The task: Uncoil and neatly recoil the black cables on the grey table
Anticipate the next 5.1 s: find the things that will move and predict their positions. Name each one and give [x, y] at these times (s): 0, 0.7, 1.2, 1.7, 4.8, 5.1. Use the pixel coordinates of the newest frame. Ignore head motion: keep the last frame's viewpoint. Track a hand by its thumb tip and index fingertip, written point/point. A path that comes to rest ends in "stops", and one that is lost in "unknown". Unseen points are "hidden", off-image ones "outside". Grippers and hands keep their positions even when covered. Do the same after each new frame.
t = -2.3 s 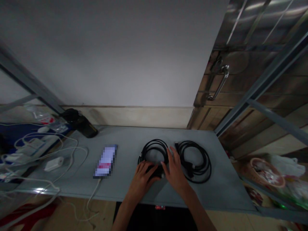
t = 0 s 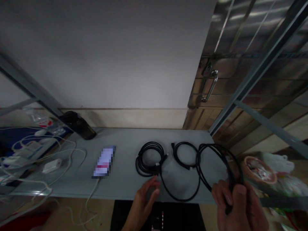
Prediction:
black cable: [205, 173] [184, 184] [179, 183] [179, 181] [165, 189] [163, 190]
left hand: [156, 189]/[157, 178] [144, 196]/[156, 194] [116, 186]/[119, 184] [112, 182]/[120, 172] unknown
right hand: [234, 179]/[230, 185] [191, 189]/[192, 190] [193, 189]/[194, 188] [201, 186]/[195, 192] [248, 189]/[236, 187] [190, 190]/[181, 189]

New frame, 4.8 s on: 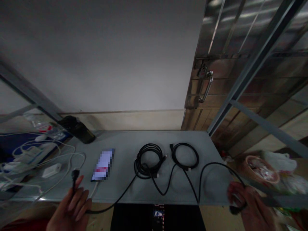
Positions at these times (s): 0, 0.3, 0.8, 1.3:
black cable: [163, 191] [159, 192] [150, 186] [151, 169]
right hand: [245, 189]/[234, 187] [187, 191]/[179, 191] [149, 216]/[147, 213] [140, 204]/[143, 191]

